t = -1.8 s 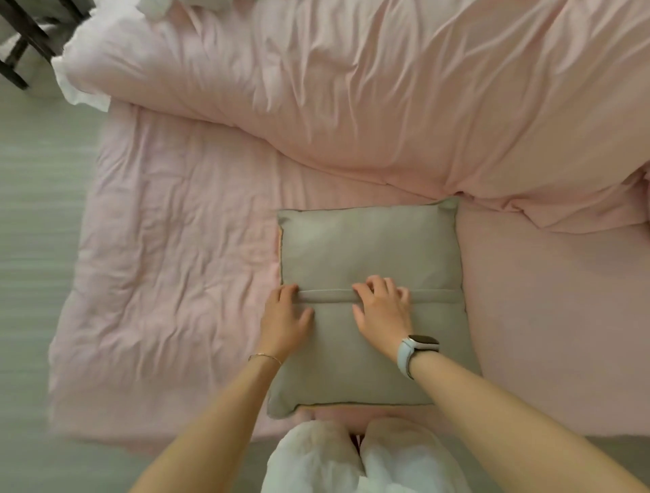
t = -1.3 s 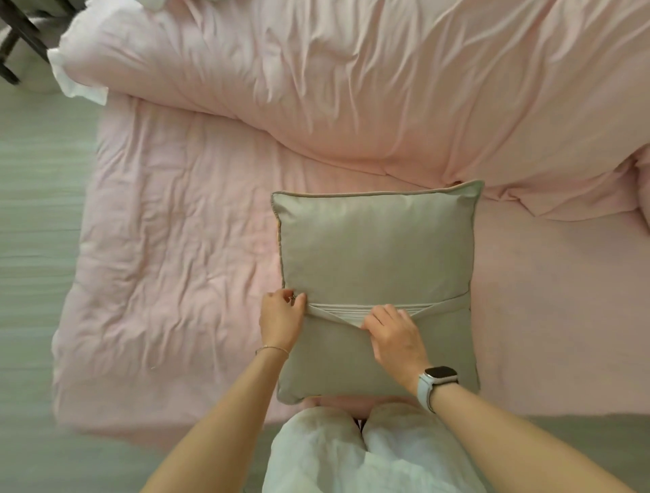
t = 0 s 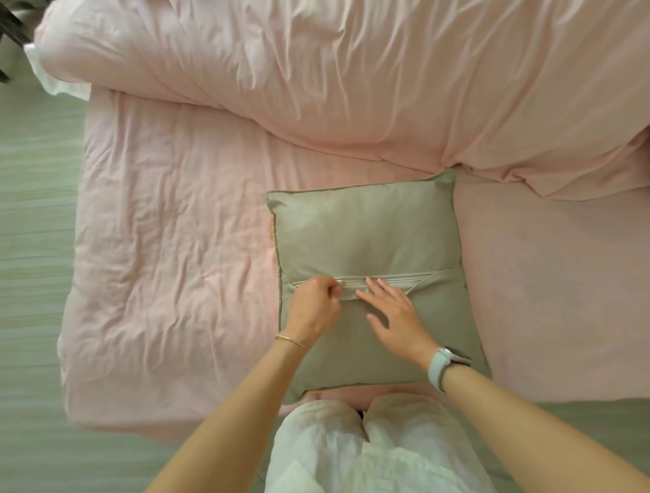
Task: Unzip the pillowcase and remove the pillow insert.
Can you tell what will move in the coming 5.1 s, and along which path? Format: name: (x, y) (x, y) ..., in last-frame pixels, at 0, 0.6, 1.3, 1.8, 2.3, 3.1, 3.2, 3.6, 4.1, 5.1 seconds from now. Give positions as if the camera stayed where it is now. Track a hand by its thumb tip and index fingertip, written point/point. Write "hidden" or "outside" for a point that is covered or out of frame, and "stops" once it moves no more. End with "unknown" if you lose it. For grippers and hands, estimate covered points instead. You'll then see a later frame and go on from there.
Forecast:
gray-green zippered pillowcase: (368, 283) (369, 280) (365, 280) (364, 282) (366, 279) (363, 281) (363, 281) (371, 282) (367, 296) (377, 260)
white pillow insert: hidden hidden hidden hidden hidden (369, 275) (369, 275) (369, 275) (369, 275) (389, 246)
left hand: (334, 286)/(334, 299) (302, 300)/(308, 284) (346, 287)/(336, 266) (412, 284)/(409, 268) (421, 283)/(422, 288) (423, 292)/(423, 295) (424, 291)/(423, 295) (356, 260)/(353, 256) (337, 230)/(334, 234) (342, 253)/(344, 250)
right hand: (367, 307)/(357, 282) (337, 293)/(338, 280) (402, 277)/(398, 280) (439, 272)/(442, 277) (436, 274)/(436, 271) (457, 273)/(463, 275) (457, 273)/(460, 275) (401, 276)/(393, 262) (384, 289)/(374, 287) (362, 276)/(360, 266)

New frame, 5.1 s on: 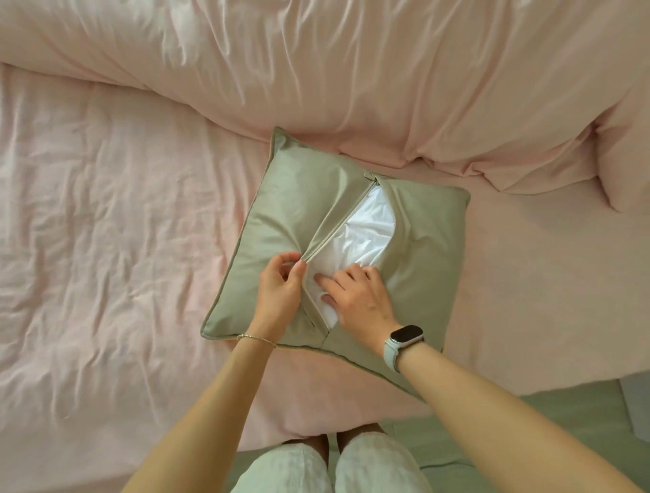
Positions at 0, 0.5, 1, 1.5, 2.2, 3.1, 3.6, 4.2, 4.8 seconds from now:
gray-green zippered pillowcase: (340, 264) (353, 265) (348, 266) (351, 262) (358, 256) (386, 313) (380, 315) (388, 347) (385, 352)
white pillow insert: (353, 249) (355, 244) (356, 254) (355, 273) (364, 271) (367, 276) (368, 291) (372, 287) (373, 306)
left hand: (301, 260)/(303, 257) (292, 250)/(292, 244) (317, 273)/(300, 246) (339, 222)/(328, 227) (345, 204)/(330, 187) (330, 189)/(322, 198) (337, 201)/(334, 218) (339, 196)/(339, 214) (362, 220)/(365, 229)
right hand: (325, 285)/(323, 274) (376, 254)/(379, 265) (353, 261)/(350, 258) (360, 226)/(364, 219) (354, 227)/(368, 222) (396, 263)/(401, 282) (359, 230)/(363, 237) (396, 270)/(393, 279) (383, 239)/(385, 253)

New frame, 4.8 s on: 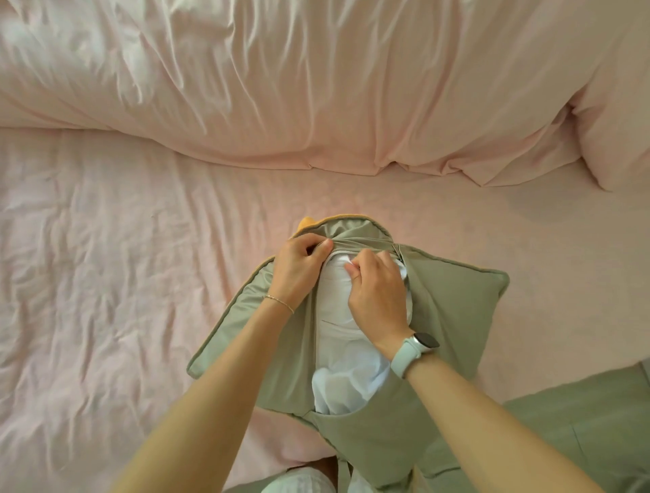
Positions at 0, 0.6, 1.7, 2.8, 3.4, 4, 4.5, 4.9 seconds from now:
gray-green zippered pillowcase: (366, 376) (366, 395) (362, 408) (348, 385) (348, 377) (343, 363) (354, 360) (335, 374)
white pillow insert: (347, 330) (353, 312) (366, 319) (379, 307) (387, 275) (382, 270) (413, 282) (417, 291)
left hand: (330, 240)/(334, 250) (335, 242)/(333, 241) (298, 259)/(302, 263) (275, 239)/(277, 255) (289, 278)/(273, 263) (268, 250)/(269, 258) (292, 230)/(294, 235) (310, 256)/(304, 238)
right hand: (351, 259)/(356, 272) (364, 276)/(374, 289) (400, 268)/(402, 273) (392, 272)/(398, 290) (313, 269)/(308, 246) (329, 260)/(343, 270) (400, 261)/(413, 276) (322, 260)/(346, 255)

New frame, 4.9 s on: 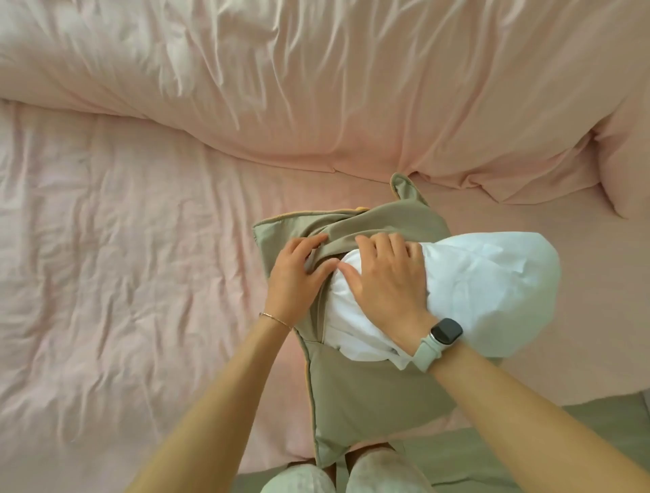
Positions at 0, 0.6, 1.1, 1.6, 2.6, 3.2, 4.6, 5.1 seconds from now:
gray-green zippered pillowcase: (350, 371) (364, 376) (373, 375) (377, 345) (268, 341) (283, 342) (278, 352) (281, 346)
white pillow insert: (437, 297) (453, 307) (407, 267) (384, 224) (382, 338) (402, 367) (408, 368) (410, 352)
left hand: (334, 255)/(329, 238) (330, 222)/(328, 219) (296, 267)/(294, 249) (320, 314)/(304, 314) (254, 262)/(222, 241) (241, 251)/(241, 260) (238, 258)/(244, 259) (275, 309)/(227, 287)
right hand: (347, 259)/(368, 257) (402, 280)/(410, 295) (387, 193)/(378, 175) (337, 274)/(347, 266) (300, 253)/(320, 249) (358, 271)/(383, 300) (427, 256)/(436, 281) (334, 324)/(331, 290)

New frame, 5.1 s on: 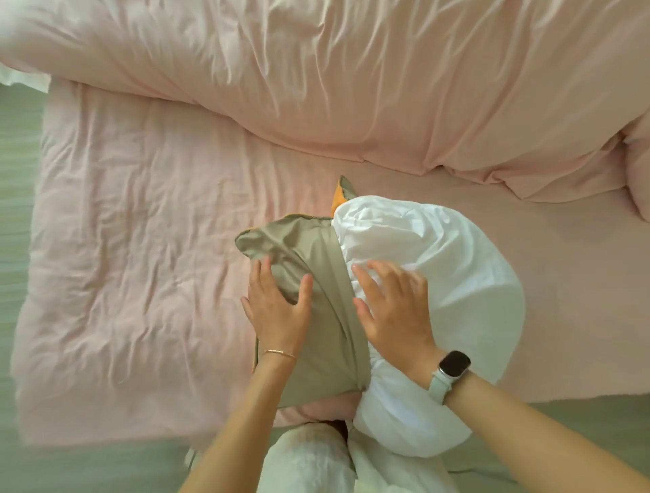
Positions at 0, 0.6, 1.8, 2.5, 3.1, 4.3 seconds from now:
gray-green zippered pillowcase: (310, 310) (280, 311) (228, 263) (162, 223) stops
white pillow insert: (427, 320) (405, 310) (381, 286) (362, 283) (346, 271) (359, 263)
left hand: (308, 275)/(265, 255) (228, 272)/(230, 275) (69, 230)/(102, 238) (234, 230)/(225, 255) (243, 207)/(227, 187) (362, 252)/(354, 223)
right hand: (359, 293)/(359, 262) (393, 251)/(396, 254) (382, 210)/(372, 197) (334, 265)/(336, 240) (403, 210)/(402, 193) (399, 220)/(402, 209)

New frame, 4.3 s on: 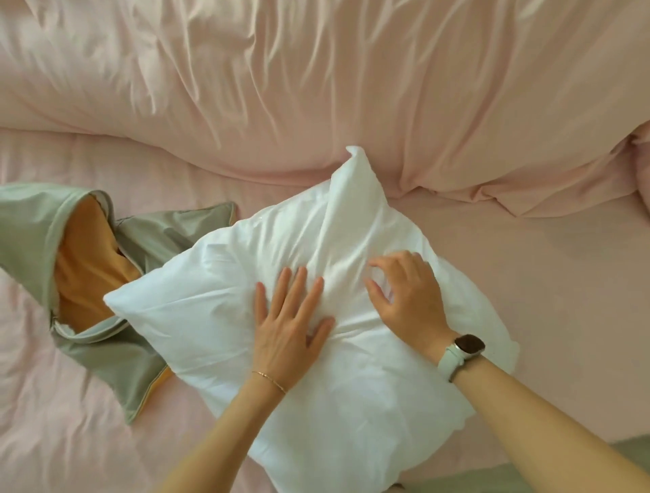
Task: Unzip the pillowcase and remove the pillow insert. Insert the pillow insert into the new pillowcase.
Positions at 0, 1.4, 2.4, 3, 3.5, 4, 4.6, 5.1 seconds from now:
white pillow insert: (325, 330) (293, 340) stops
left hand: (329, 314)/(316, 277) (256, 473)/(253, 418) outside outside outside outside outside outside
right hand: (369, 274)/(373, 257) (332, 487)/(327, 433) outside outside outside outside outside outside

